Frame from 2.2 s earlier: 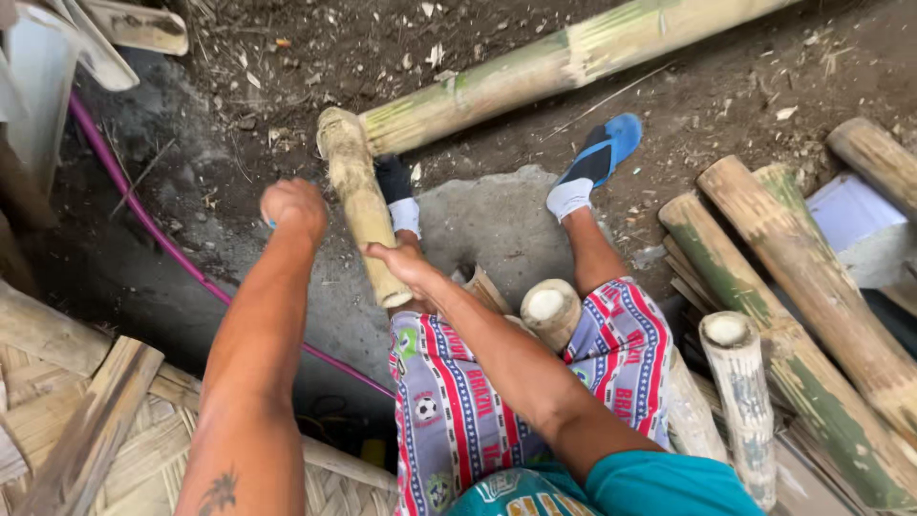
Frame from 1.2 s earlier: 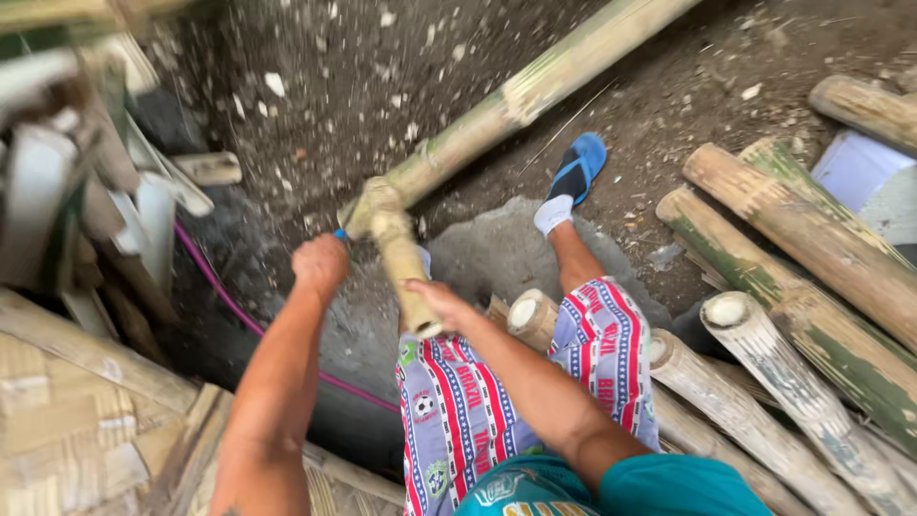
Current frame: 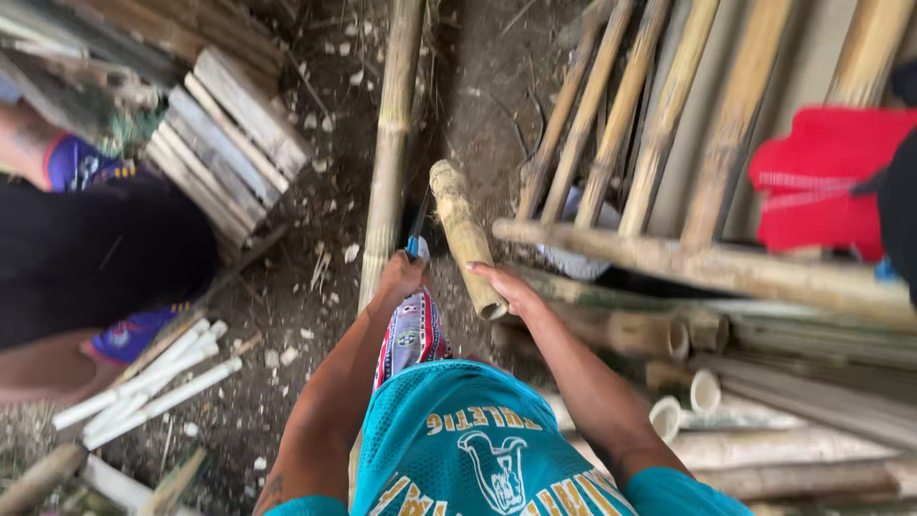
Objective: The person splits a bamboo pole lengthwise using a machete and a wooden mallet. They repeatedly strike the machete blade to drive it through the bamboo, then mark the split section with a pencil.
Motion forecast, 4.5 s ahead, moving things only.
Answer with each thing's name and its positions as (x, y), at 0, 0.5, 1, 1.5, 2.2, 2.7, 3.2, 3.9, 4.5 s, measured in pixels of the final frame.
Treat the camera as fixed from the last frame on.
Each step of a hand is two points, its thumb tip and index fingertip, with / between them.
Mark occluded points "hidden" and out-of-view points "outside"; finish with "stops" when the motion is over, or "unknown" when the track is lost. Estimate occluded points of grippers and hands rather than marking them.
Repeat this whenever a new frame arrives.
wooden club mallet: (466, 236) (475, 88) outside outside outside outside outside outside outside
blue-handled machete: (420, 222) (428, 97) outside outside outside outside outside outside outside
left hand: (423, 258)/(411, 263) (437, 127)/(418, 136) outside outside outside outside outside outside outside
right hand: (470, 268)/(467, 276) (482, 116)/(477, 138) outside outside outside outside outside outside outside

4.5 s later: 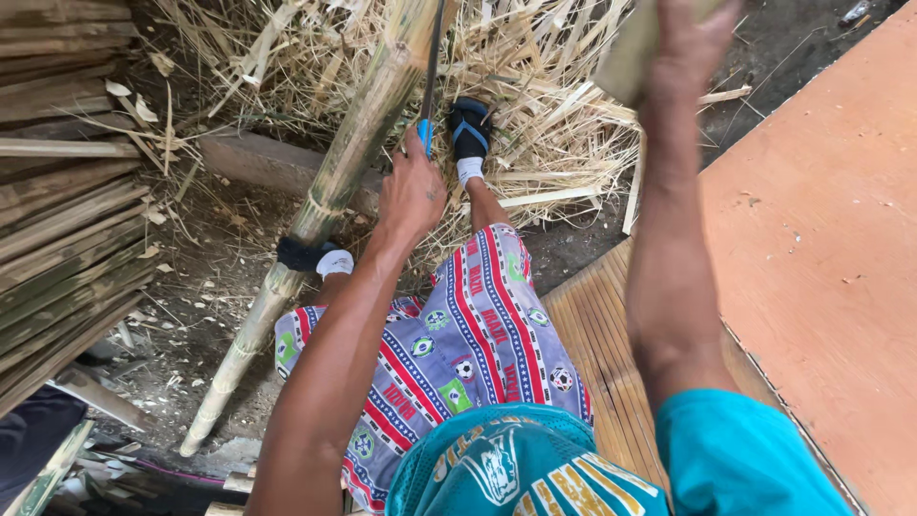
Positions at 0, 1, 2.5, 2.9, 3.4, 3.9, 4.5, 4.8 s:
wooden club mallet: (648, 36) (416, 79) (347, 182) (488, 60) (351, 169) (448, 89) (504, 85) (502, 81)
blue-handled machete: (430, 86) (351, 97) (290, 199) (283, 224) (316, 231) (333, 160) (411, 69) (416, 70)
long green bamboo pole: (284, 281) (338, 184) (218, 338) (231, 323) (270, 288) stops
left hand: (434, 166)/(404, 128) (309, 136)/(311, 127) (268, 213)/(271, 210) (256, 254)/(264, 246) (322, 282)/(309, 272) (341, 238)/(313, 201) (413, 144)/(390, 104) (415, 144)/(394, 109)
right hand: (652, 7)/outside (444, 146)/(470, 114) (370, 236)/(388, 213) (424, 127)/(449, 100) (375, 235)/(392, 207) (454, 183)/(480, 151) (499, 158)/(533, 120) (499, 159)/(532, 121)

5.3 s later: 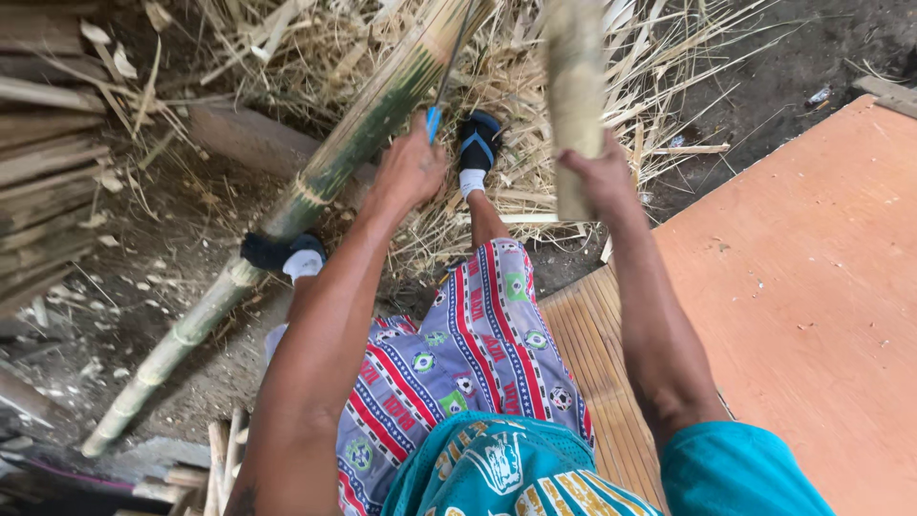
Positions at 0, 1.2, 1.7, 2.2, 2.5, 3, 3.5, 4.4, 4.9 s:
wooden club mallet: (576, 93) (538, 32) (575, 58) (357, 154) (527, 65) (327, 196) (470, 100) (532, 87) (532, 93)
blue-handled machete: (446, 79) (382, 59) (332, 125) (300, 175) (286, 189) (283, 236) (368, 108) (448, 71) (449, 70)
long green bamboo pole: (241, 275) (323, 182) (296, 219) (298, 218) (180, 320) (216, 296) (239, 275) stops
left hand: (436, 147)/(415, 112) (321, 109)/(324, 101) (272, 152)/(284, 146) (252, 189)/(254, 183) (242, 216)/(250, 213) (267, 252)/(270, 252) (349, 192)/(336, 150) (441, 148)/(418, 102) (443, 150)/(417, 103)
right hand: (562, 157)/(593, 134) (521, 107)/(553, 62) (549, 87)/(577, 61) (376, 217)/(400, 192) (487, 108)/(522, 86) (345, 255)/(370, 224) (461, 195)/(491, 170) (531, 182)/(574, 138) (535, 182)/(576, 137)

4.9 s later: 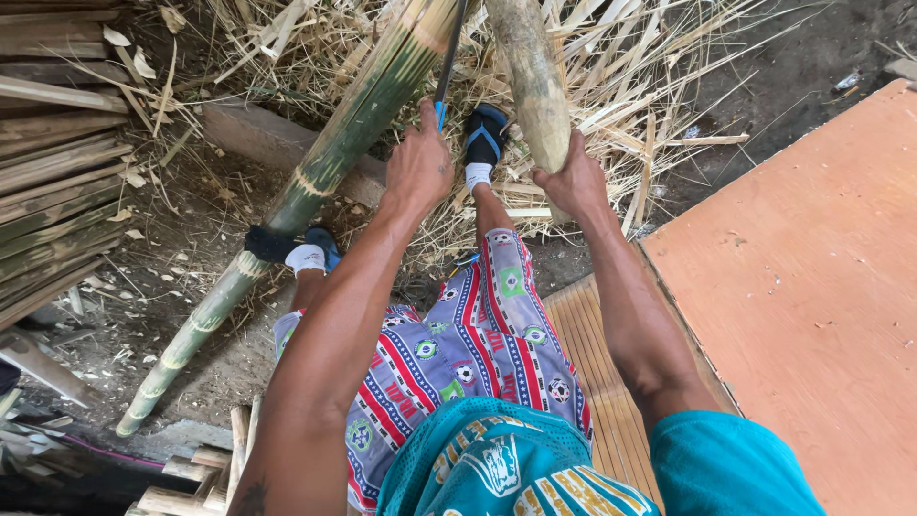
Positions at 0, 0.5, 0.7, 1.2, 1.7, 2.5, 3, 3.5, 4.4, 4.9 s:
wooden club mallet: (534, 86) (533, 88) (532, 89) (533, 89) (536, 88) (531, 33) (388, 101) (588, 44) (314, 190) (409, 123)
blue-handled machete: (449, 64) (445, 65) (444, 66) (445, 66) (441, 66) (407, 43) (350, 100) (305, 144) (311, 156) (315, 163)
long green bamboo pole: (251, 267) (251, 267) (251, 267) (251, 267) (251, 267) (349, 150) (335, 163) (293, 209) (222, 277) (240, 261)
left hand: (442, 145)/(417, 98) (431, 157)/(412, 98) (428, 157)/(411, 98) (432, 159)/(412, 97) (428, 146)/(406, 101) (363, 111)/(359, 97) (310, 112)/(305, 105) (257, 176)/(264, 171) (268, 226)/(271, 226) (301, 231)/(291, 196)
right hand: (537, 176)/(580, 130) (535, 177)/(576, 132) (535, 177)/(575, 131) (535, 176)/(575, 131) (539, 173)/(575, 131) (527, 96)/(572, 44) (442, 170)/(458, 117) (552, 50)/(598, 20) (345, 249)/(366, 211) (420, 216)/(449, 175)

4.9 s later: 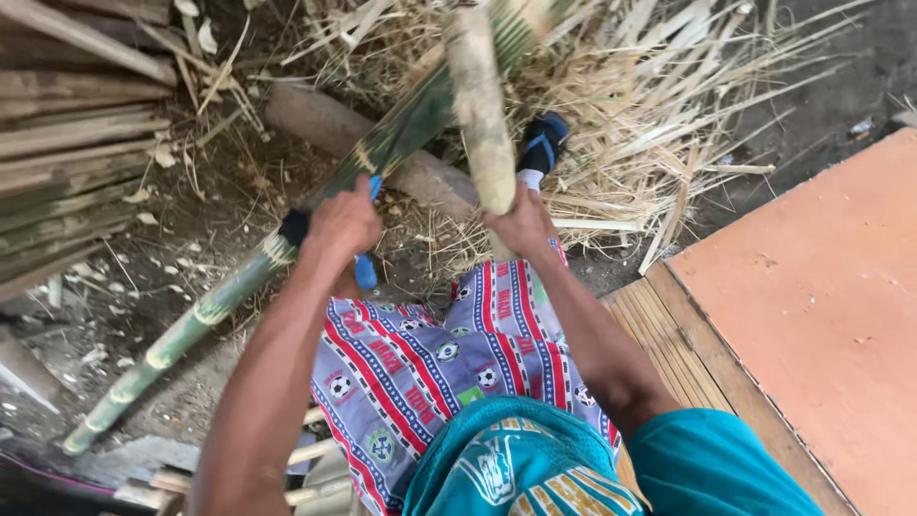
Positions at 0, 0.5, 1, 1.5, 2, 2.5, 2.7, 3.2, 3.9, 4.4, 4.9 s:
wooden club mallet: (483, 122) (599, 91) (597, 97) (597, 95) (664, 58) (705, 51) (585, 63) (552, 76) (392, 149) (520, 97) (601, 91)
blue-handled machete: (390, 151) (536, 53) (533, 58) (532, 57) (530, 43) (475, 48) (456, 57) (353, 136) (314, 184) (431, 92) (525, 46)
long green bamboo pole: (275, 251) (275, 251) (275, 251) (275, 251) (275, 251) (377, 160) (396, 128) (324, 196) (284, 241) (276, 239) (276, 239)
left hand: (368, 218)/(358, 182) (509, 134)/(498, 80) (512, 145)/(498, 82) (512, 136)/(497, 80) (507, 89)/(495, 63) (443, 100)/(426, 77) (418, 113)/(408, 96) (311, 166)/(309, 156) (290, 214)/(286, 211) (398, 157)/(394, 109) (499, 125)/(491, 66)
right hand: (483, 214)/(513, 177) (581, 164)/(621, 129) (582, 167)/(619, 130) (583, 164)/(620, 128) (667, 40)/(679, 39) (679, 49)/(725, 13) (558, 102)/(601, 67) (548, 133)/(581, 90) (405, 222)/(434, 185) (506, 179)/(539, 140) (587, 152)/(626, 111)

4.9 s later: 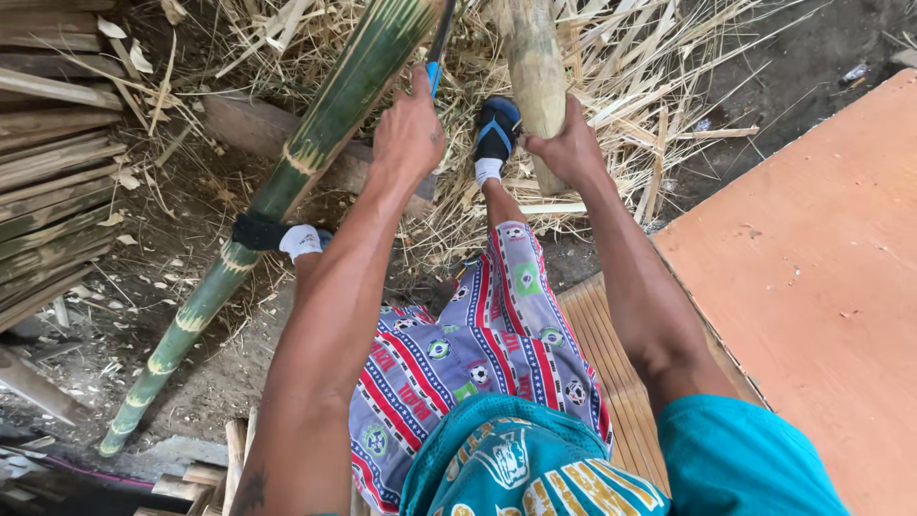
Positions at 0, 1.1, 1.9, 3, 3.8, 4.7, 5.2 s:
wooden club mallet: (536, 75) (544, 74) hidden (376, 106) (314, 167) (523, 65) (524, 67)
blue-handled machete: (441, 37) (441, 35) (426, 28) (304, 130) (261, 214) (434, 31) (433, 30)
long green bamboo pole: (239, 255) (239, 255) (239, 255) (276, 202) (180, 291) (235, 246) (235, 246)
left hand: (428, 124)/(409, 62) (431, 115)/(413, 59) (410, 88)/(398, 65) (247, 139)/(244, 132) (244, 232)/(245, 232) (422, 118)/(401, 59) (420, 134)/(399, 60)

